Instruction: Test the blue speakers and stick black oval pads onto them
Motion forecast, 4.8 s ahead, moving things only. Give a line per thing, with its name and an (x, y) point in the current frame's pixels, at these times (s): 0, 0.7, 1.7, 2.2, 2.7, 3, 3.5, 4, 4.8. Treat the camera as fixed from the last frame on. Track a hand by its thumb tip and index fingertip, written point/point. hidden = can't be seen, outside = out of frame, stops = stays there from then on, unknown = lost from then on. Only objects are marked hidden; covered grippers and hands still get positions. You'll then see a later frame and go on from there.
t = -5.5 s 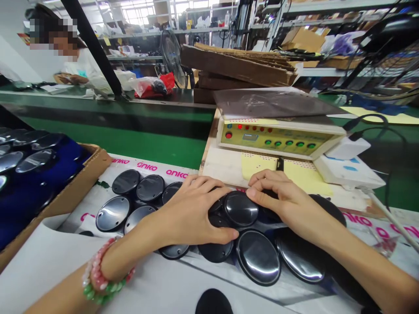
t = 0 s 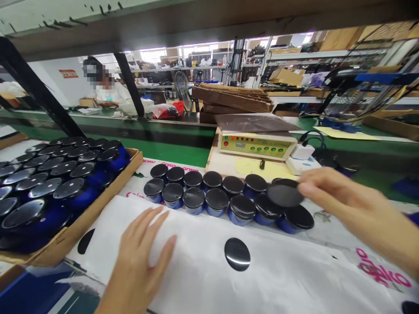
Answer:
black oval pad: (237, 254) (237, 254) (237, 254) (237, 254) (237, 254) (237, 254) (237, 264) (234, 180) (216, 182)
left hand: (167, 237)/(166, 212) (221, 207)/(209, 190) (220, 204)/(209, 190) (220, 202)/(210, 191) (220, 203)/(210, 190) (221, 209)/(222, 190) (210, 207)/(227, 198) (214, 205)/(222, 192) (210, 186)/(207, 160)

